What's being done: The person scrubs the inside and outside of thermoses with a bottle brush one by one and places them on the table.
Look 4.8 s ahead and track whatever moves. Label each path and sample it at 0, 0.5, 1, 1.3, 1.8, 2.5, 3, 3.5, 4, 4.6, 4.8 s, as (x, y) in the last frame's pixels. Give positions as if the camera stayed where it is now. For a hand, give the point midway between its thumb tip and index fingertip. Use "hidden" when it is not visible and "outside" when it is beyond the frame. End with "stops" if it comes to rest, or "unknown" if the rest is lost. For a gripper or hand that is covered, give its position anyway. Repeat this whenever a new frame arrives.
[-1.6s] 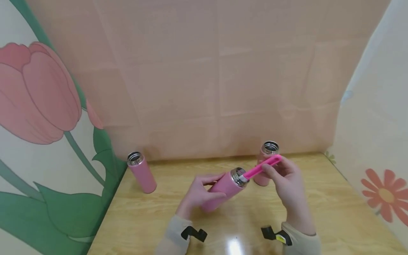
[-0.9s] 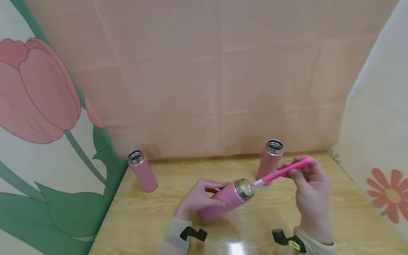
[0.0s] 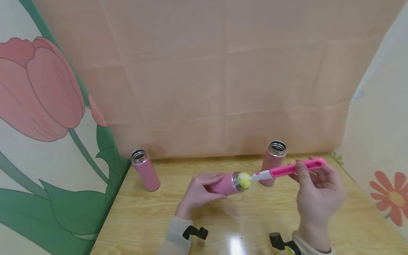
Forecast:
pink bottle brush with yellow sponge: (274, 173) (269, 173) (263, 180) (244, 190) (243, 176) (252, 177) (267, 175) (268, 181) (270, 189) (268, 181) (265, 179)
pink thermos: (224, 184) (223, 186) (223, 188) (223, 196) (223, 181) (226, 193) (223, 194) (218, 197) (218, 197) (224, 190) (225, 188)
left hand: (233, 187) (232, 187) (230, 189) (232, 193) (232, 184) (236, 189) (232, 191) (229, 193) (228, 195) (232, 191) (233, 189)
right hand: (311, 161) (304, 162) (294, 173) (273, 183) (266, 173) (283, 163) (303, 161) (306, 168) (312, 186) (305, 173) (299, 172)

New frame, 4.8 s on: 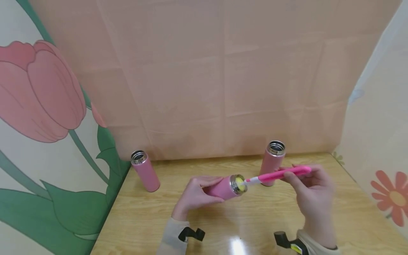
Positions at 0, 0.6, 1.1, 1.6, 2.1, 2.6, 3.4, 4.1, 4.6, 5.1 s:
pink bottle brush with yellow sponge: (263, 178) (245, 179) (244, 178) (241, 180) (257, 176) (273, 176) (282, 172) (328, 169) (278, 165) (278, 167)
pink thermos: (223, 188) (227, 186) (223, 188) (221, 192) (219, 194) (219, 199) (216, 194) (207, 184) (209, 188) (214, 188)
left hand: (231, 189) (236, 188) (233, 186) (231, 186) (230, 189) (231, 194) (228, 192) (217, 185) (221, 185) (224, 186)
right hand: (297, 171) (266, 171) (268, 167) (264, 168) (286, 163) (310, 162) (323, 159) (376, 170) (329, 160) (327, 158)

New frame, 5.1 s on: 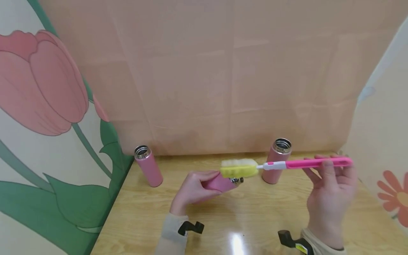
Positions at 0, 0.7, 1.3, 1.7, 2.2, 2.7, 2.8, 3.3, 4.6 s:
pink bottle brush with yellow sponge: (286, 165) (284, 162) (284, 160) (286, 159) (287, 159) (288, 159) (289, 160) (289, 163) (299, 175)
pink thermos: (218, 184) (222, 183) (222, 181) (221, 180) (220, 179) (219, 178) (219, 178) (215, 175) (216, 175)
left hand: (229, 183) (230, 184) (231, 184) (229, 181) (228, 180) (227, 179) (226, 178) (224, 174) (225, 175)
right hand: (336, 157) (334, 155) (334, 156) (335, 156) (336, 156) (337, 156) (337, 156) (334, 156) (345, 170)

